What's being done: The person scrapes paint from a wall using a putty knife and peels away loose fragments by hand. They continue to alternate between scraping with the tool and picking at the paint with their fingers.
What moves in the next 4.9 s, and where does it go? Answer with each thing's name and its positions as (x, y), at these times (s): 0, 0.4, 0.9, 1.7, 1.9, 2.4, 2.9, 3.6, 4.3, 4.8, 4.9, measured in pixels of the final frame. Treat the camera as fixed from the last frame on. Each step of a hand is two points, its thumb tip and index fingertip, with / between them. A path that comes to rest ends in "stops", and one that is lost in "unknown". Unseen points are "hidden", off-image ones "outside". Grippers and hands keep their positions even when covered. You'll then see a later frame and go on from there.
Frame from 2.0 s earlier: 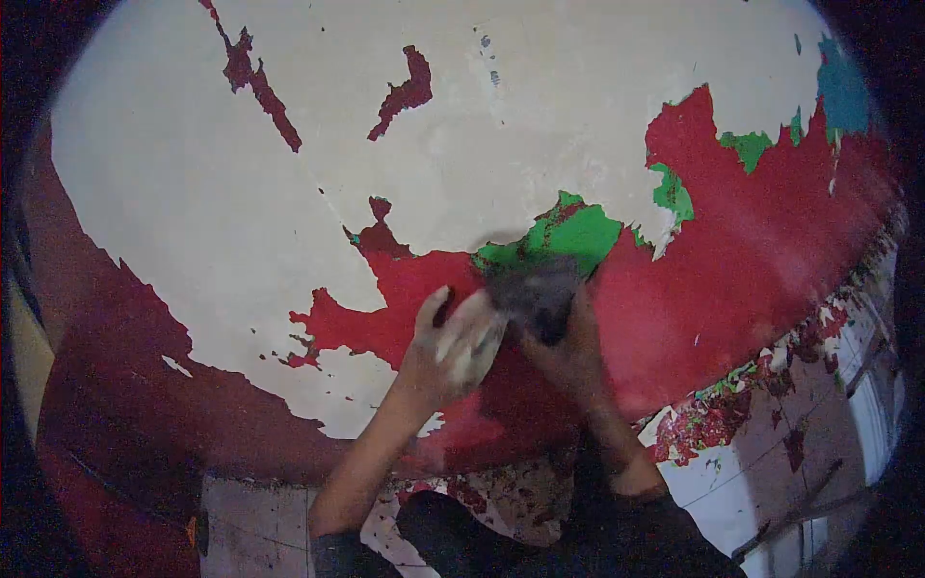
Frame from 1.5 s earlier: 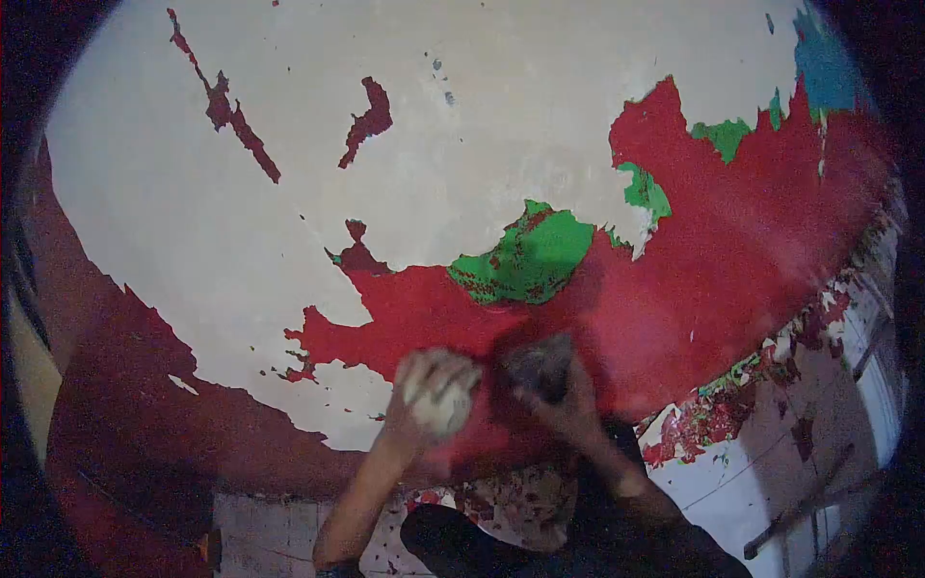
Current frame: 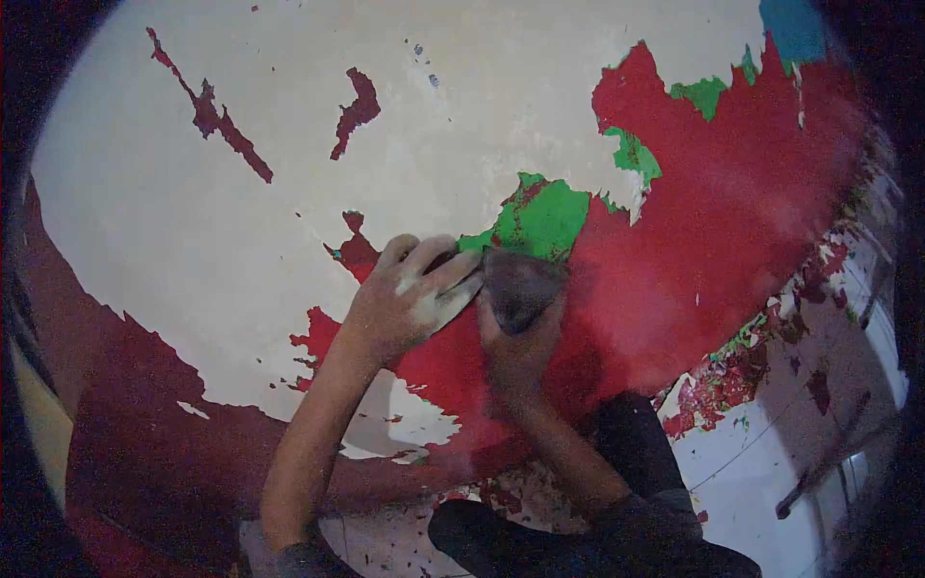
metal putty knife: (517, 296) (521, 314) (511, 290) (511, 288) (498, 297) (540, 347) (541, 391) (582, 351) (496, 293) (516, 395) (500, 410)
left hand: (452, 297)/(468, 278) (444, 303)/(457, 285) (446, 296)/(461, 279) (433, 293)/(447, 280) (416, 320)/(422, 313) (445, 319)/(452, 300) (487, 423)/(498, 412) (452, 326)/(457, 308) (453, 324)/(452, 304) (484, 429)/(474, 405) (483, 421)/(475, 400)
right hand: (483, 295)/(526, 267) (478, 318)/(527, 287) (476, 294)/(522, 271) (464, 296)/(509, 267) (457, 320)/(495, 277) (503, 378)/(539, 317) (523, 422)/(541, 358) (553, 379)/(577, 332) (471, 314)/(500, 264) (520, 424)/(524, 384) (509, 435)/(514, 397)

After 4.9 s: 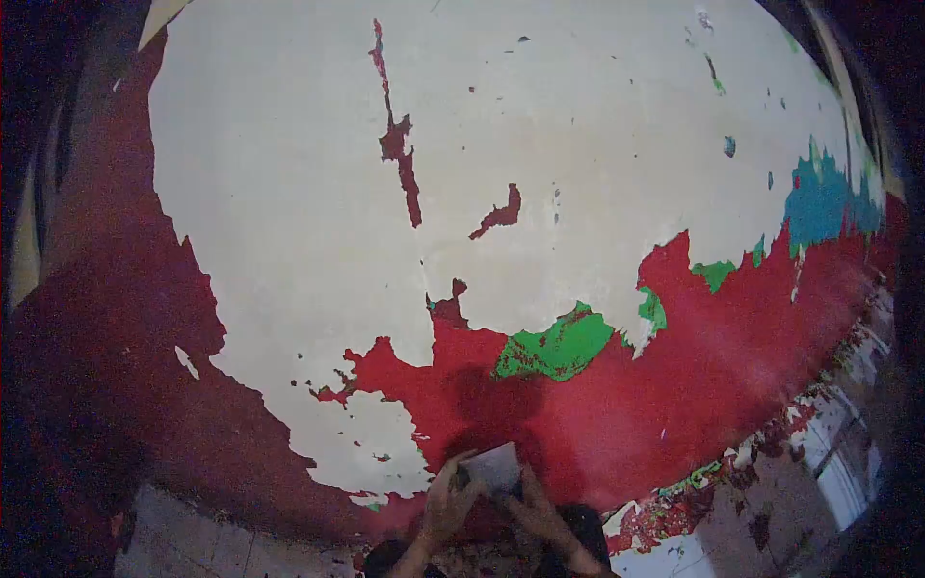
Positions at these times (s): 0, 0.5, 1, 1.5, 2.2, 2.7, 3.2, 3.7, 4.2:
metal putty knife: (493, 473) (551, 466) (631, 445) (617, 448) (537, 318) (533, 309) (534, 303) (530, 301) (529, 291)
left hand: (479, 476)/(475, 458) (502, 425)/(480, 401) (515, 418)/(522, 401) (522, 390)/(534, 378) (490, 362)/(486, 343) (504, 323)/(511, 296) (510, 331)/(509, 290) (503, 321)/(499, 281) (508, 314)/(502, 274)
right hand: (495, 494)/(503, 467) (545, 516)/(544, 505) (610, 496)/(615, 488) (598, 504)/(602, 490) (548, 386)/(561, 344) (540, 377)/(554, 337) (539, 369)/(556, 328) (539, 363)/(555, 327) (540, 356)/(551, 317)

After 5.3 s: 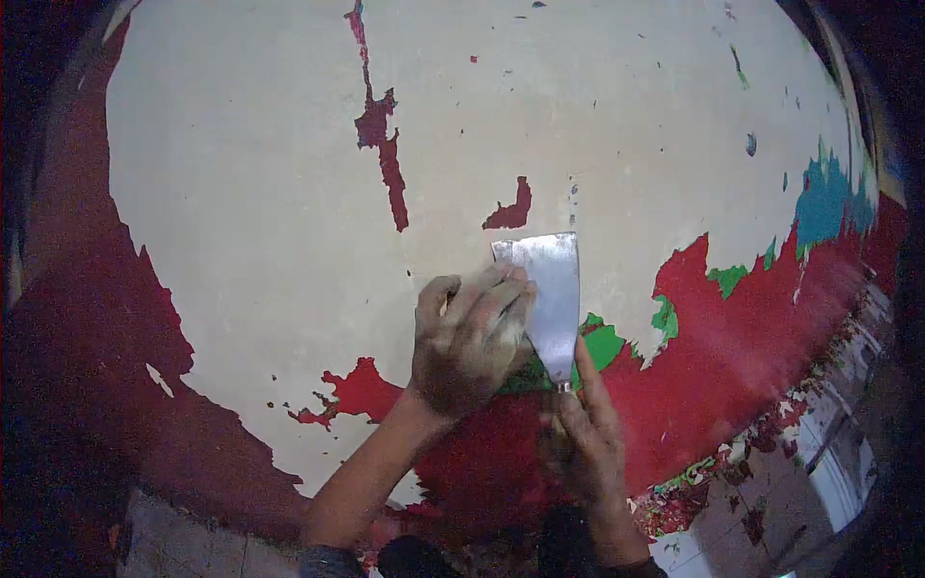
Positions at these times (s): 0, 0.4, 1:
metal putty knife: (551, 311) (552, 292) (572, 303)
left hand: (522, 327)/(521, 284) (533, 322)/(528, 276) (548, 316)/(549, 271)
right hand: (557, 387)/(573, 336) (567, 381)/(581, 330) (584, 382)/(595, 333)

